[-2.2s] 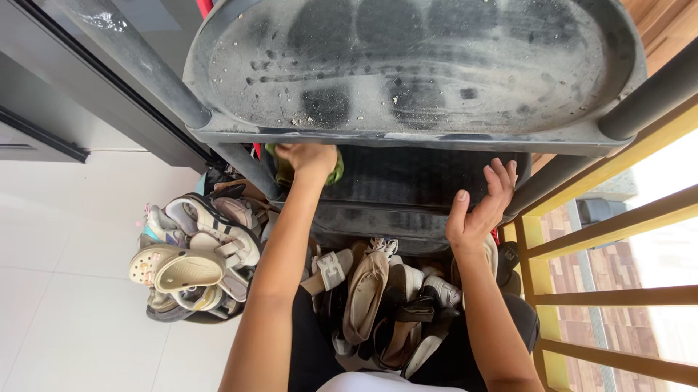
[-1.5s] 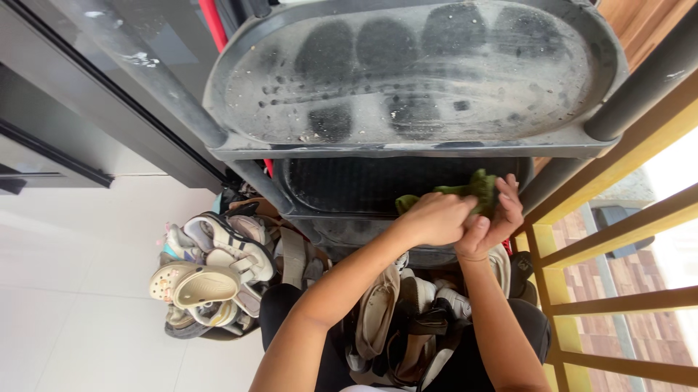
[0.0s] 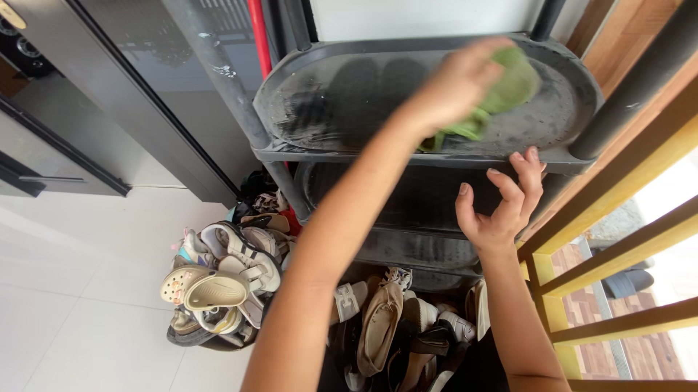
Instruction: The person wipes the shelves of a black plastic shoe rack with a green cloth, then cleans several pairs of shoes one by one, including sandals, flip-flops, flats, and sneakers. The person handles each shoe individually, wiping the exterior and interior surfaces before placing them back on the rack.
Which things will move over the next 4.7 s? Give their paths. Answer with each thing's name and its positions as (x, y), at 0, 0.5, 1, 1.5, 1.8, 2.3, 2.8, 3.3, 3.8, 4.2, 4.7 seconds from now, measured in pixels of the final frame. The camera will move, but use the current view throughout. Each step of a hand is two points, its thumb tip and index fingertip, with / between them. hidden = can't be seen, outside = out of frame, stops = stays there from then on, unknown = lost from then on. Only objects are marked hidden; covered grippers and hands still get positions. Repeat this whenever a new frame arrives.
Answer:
green cloth: (496, 93) (285, 83) (511, 77) (488, 94) (541, 130) (370, 97) (314, 105) (422, 70) (500, 108) (507, 142) (323, 100)
left hand: (501, 66)/(512, 36) (334, 90)/(315, 63) (520, 88)/(519, 89) (487, 72)/(505, 59) (520, 151)/(533, 128) (346, 82)/(361, 69) (353, 124)/(348, 103) (419, 43)/(415, 25) (554, 110)/(549, 75) (530, 178)/(546, 163) (350, 105)/(338, 100)
right hand: (470, 179)/(495, 170) (488, 176)/(510, 163) (477, 188)/(497, 172) (509, 204)/(529, 190) (507, 200)/(527, 186) (516, 196)/(536, 185) (513, 197)/(539, 183) (548, 195)/(600, 189) (561, 182)/(610, 166) (553, 188)/(603, 175) (558, 193)/(597, 179)

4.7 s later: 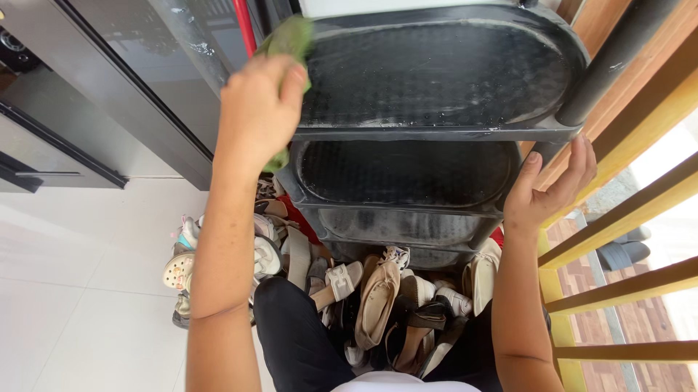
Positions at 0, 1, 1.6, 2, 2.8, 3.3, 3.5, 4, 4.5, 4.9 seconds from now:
green cloth: (286, 71) (510, 30) (385, 147) (352, 178) (312, 165) (458, 163) (457, 185) (352, 223) (342, 220) (334, 218)
left hand: (313, 74)/(302, 70) (499, 57)/(555, 32) (379, 172)/(407, 165) (395, 170)/(374, 149) (360, 127)/(350, 116) (496, 160)/(504, 150) (459, 198)/(479, 190) (360, 204)/(358, 198) (429, 176)/(419, 165) (456, 226)/(458, 219)
right hand: (538, 155)/(577, 138) (536, 151)/(575, 134) (518, 193)/(539, 190) (475, 214)/(486, 198) (520, 190)/(523, 180) (520, 190)/(519, 179) (519, 192)/(520, 182) (472, 209)/(468, 202) (489, 189)/(481, 179) (466, 200)/(467, 193)

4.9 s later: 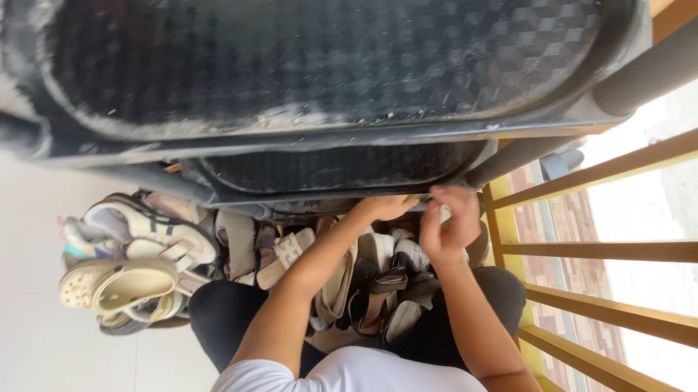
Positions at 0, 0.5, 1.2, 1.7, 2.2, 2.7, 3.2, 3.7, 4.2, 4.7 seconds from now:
green cloth: (273, 217) (260, 216) (277, 213) (289, 211) hidden hidden hidden hidden hidden (330, 279)
left hand: (416, 198)/(418, 187) (298, 197)/(281, 180) (375, 162)/(376, 152) (325, 211)/(321, 195) (320, 142)/(313, 131) (344, 133)/(340, 122) (284, 175)/(283, 167) (387, 197)/(398, 184) (387, 173)/(391, 161) (326, 265)/(335, 247)
right hand: (432, 197)/(433, 190) (283, 196)/(280, 182) (385, 166)/(392, 159) (325, 211)/(325, 196) (369, 147)/(373, 139) (379, 154)/(385, 143) (291, 188)/(293, 171) (388, 192)/(404, 172) (390, 173)/(396, 163) (344, 265)/(340, 250)

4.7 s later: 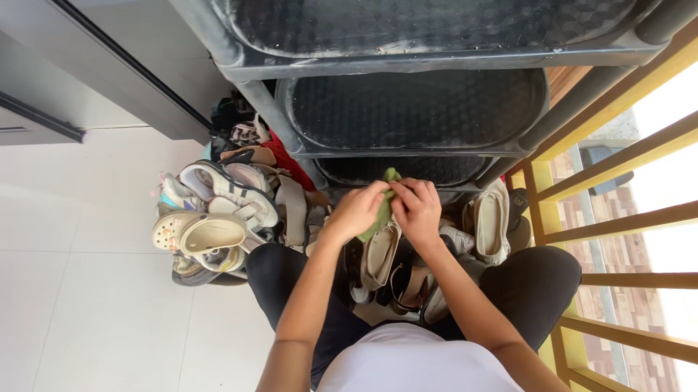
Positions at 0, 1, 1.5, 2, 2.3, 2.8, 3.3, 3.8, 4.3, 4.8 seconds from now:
green cloth: (383, 205) (472, 88) (297, 104) (381, 120) (397, 176) (350, 218) (335, 223) (351, 229) (361, 232) (378, 176)
black heeled sandal with grey strap and tan insole: (417, 281) (417, 281) (417, 281) (417, 281) (417, 281) (417, 281) (417, 281) (417, 281) (412, 258) (390, 235)
left hand: (381, 191)/(388, 182) (467, 88)/(480, 74) (339, 76)/(327, 58) (370, 137)/(373, 128) (373, 198)/(378, 191) (334, 213)/(346, 208) (343, 220)/(342, 214) (341, 232)/(332, 217) (356, 231)/(359, 227) (394, 208)/(387, 192)
right hand: (395, 194)/(394, 181) (456, 107)/(480, 75) (342, 94)/(341, 83) (387, 136)/(388, 129) (408, 189)/(419, 181) (412, 200)/(421, 189) (408, 197)/(390, 190) (374, 240)/(373, 232) (428, 234)/(435, 225) (413, 194)/(414, 196)

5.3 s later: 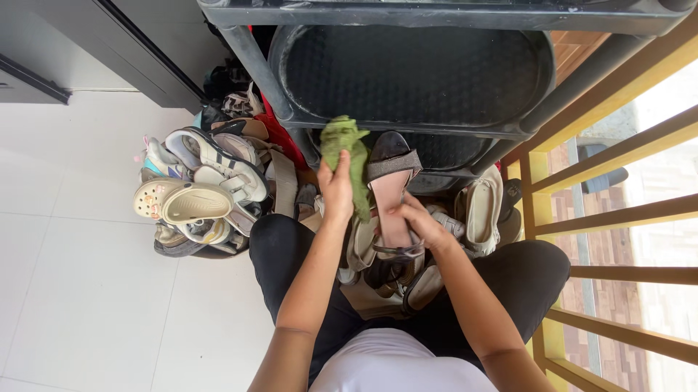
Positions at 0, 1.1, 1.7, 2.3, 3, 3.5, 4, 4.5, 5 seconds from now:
green cloth: (345, 155) (338, 185) (411, 203) (397, 210) (379, 207) (398, 196) (387, 220) (377, 176) (336, 176)
black heeled sandal with grey strap and tan insole: (392, 196) (409, 195) (414, 192) (404, 185) (405, 190) (401, 193) (400, 198) (395, 218) (416, 195)
left hand: (343, 153)/(348, 145) (344, 177)/(349, 185) (416, 222)/(416, 205) (397, 214)/(403, 190) (387, 217)/(389, 198) (396, 205)/(392, 176) (392, 214)/(407, 197) (384, 188)/(399, 175) (325, 154)/(326, 139)
right hand: (393, 213)/(381, 199) (431, 183)/(396, 193) (443, 191)/(403, 186) (425, 194)/(398, 180) (430, 194)/(407, 177) (409, 212)/(405, 177) (423, 202)/(392, 188) (384, 227)/(395, 193) (423, 191)/(397, 190)

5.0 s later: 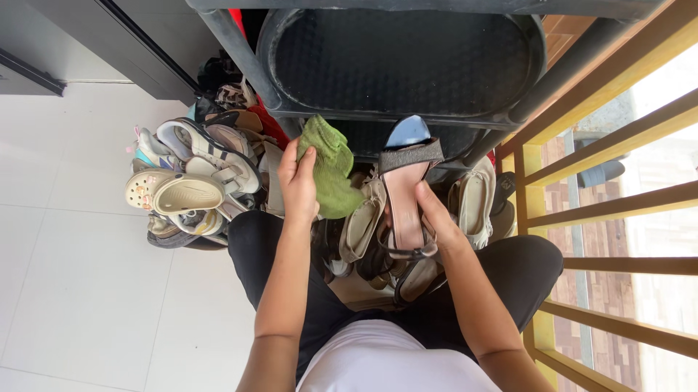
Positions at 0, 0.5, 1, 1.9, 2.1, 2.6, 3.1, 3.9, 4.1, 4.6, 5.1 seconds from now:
green cloth: (328, 169) (389, 214) (396, 183) (390, 228) (375, 252) (381, 198) (362, 204) (350, 236) (347, 220) (415, 207) (314, 198)
black heeled sandal with grey strap and tan insole: (408, 191) (417, 181) (426, 175) (423, 208) (436, 199) (434, 183) (416, 174) (400, 191) (392, 188) (398, 192) (404, 197)
left hand: (317, 146)/(319, 130) (381, 220)/(399, 217) (405, 197)/(403, 174) (388, 228)/(397, 215) (373, 231)/(393, 227) (382, 220)/(398, 206) (359, 202)/(371, 194) (339, 212)/(347, 196) (354, 205)/(350, 190) (401, 224)/(414, 204) (275, 167)/(293, 149)
right hand: (416, 186)/(392, 184) (452, 193)/(421, 164) (447, 199)/(421, 158) (419, 209)/(435, 181) (444, 207)/(444, 177) (448, 198)/(421, 167) (451, 176)/(406, 162) (399, 208)/(393, 173) (392, 214)/(386, 179) (393, 224)/(386, 201) (408, 180)/(385, 195)

